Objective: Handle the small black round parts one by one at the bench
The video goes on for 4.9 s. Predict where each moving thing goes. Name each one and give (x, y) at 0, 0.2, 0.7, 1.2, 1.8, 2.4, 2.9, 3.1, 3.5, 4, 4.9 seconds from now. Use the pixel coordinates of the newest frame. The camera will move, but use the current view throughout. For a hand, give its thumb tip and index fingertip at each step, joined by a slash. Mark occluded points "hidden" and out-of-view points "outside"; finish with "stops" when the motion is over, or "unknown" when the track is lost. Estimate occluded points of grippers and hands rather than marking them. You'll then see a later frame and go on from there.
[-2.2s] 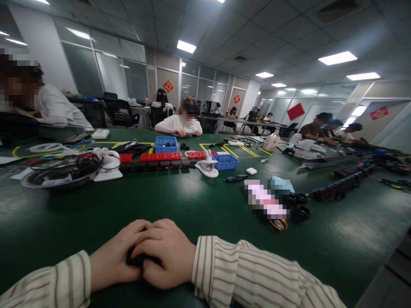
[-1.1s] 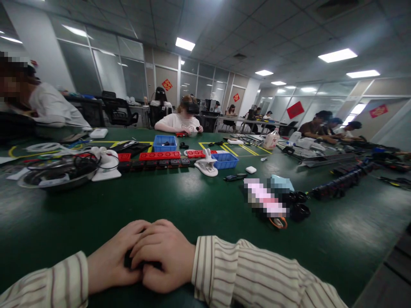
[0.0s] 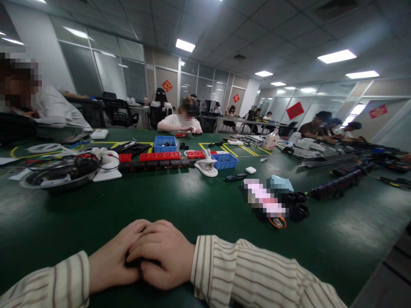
black plastic ring nut: hidden (149, 248) (149, 254) (150, 244) (144, 260) (150, 249) (150, 249) (150, 250) (150, 250) (149, 262) (150, 252)
left hand: (140, 265)/(159, 239) (146, 270)/(157, 228) (144, 264)/(153, 251) (146, 273)/(158, 233) (143, 266)/(154, 253) (145, 268)/(156, 241) (145, 268)/(159, 238) (146, 276)/(159, 232) (145, 266)/(152, 248) (143, 272)/(158, 236) (140, 267)/(158, 243)
right hand: (138, 270)/(128, 262) (130, 270)/(136, 236) (134, 268)/(140, 253) (133, 260)/(144, 233) (141, 264)/(134, 262) (130, 269)/(145, 243) (142, 273)/(130, 270) (136, 265)/(138, 245) (132, 268)/(144, 245) (132, 279)/(127, 259) (139, 273)/(130, 271)

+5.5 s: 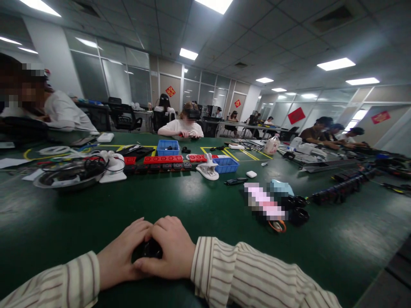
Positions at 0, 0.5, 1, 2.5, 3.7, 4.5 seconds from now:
black round threaded fitting: (139, 252) (135, 255) (140, 252) (147, 237) (294, 275) hidden
black plastic ring nut: (153, 248) (153, 248) (153, 248) (182, 215) (186, 216) (186, 216)
left hand: (150, 268)/(159, 239) (147, 268)/(159, 247) (152, 268)/(159, 241) (154, 246)/(153, 231) (139, 223)/(149, 209) (140, 225)/(152, 212)
right hand: (133, 269)/(148, 241) (144, 270)/(134, 266) (129, 274)/(146, 239) (175, 222)/(182, 208) (296, 277)/(290, 259) (346, 214)/(344, 211)

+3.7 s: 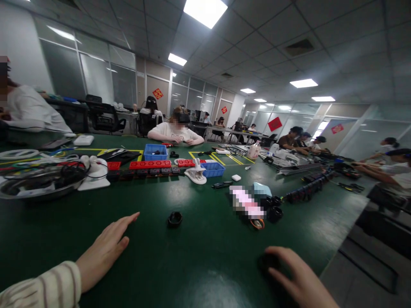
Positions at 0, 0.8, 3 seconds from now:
left hand: (126, 230)/(136, 215) (127, 232)/(139, 218) (125, 238)/(136, 224)
right hand: (271, 264)/(266, 251) (308, 209)/(308, 206) (300, 204)/(305, 203)

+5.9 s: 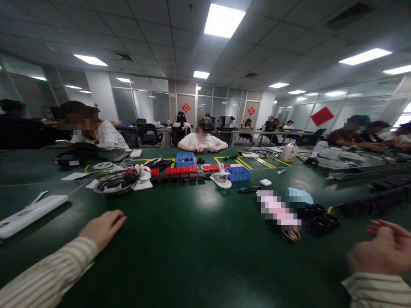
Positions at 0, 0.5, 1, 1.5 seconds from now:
black round connector: hidden (206, 230) (189, 225) (186, 232)
left hand: (123, 218)/(125, 221) (206, 235)/(211, 216) (188, 233)/(193, 221) (188, 242)/(196, 219)

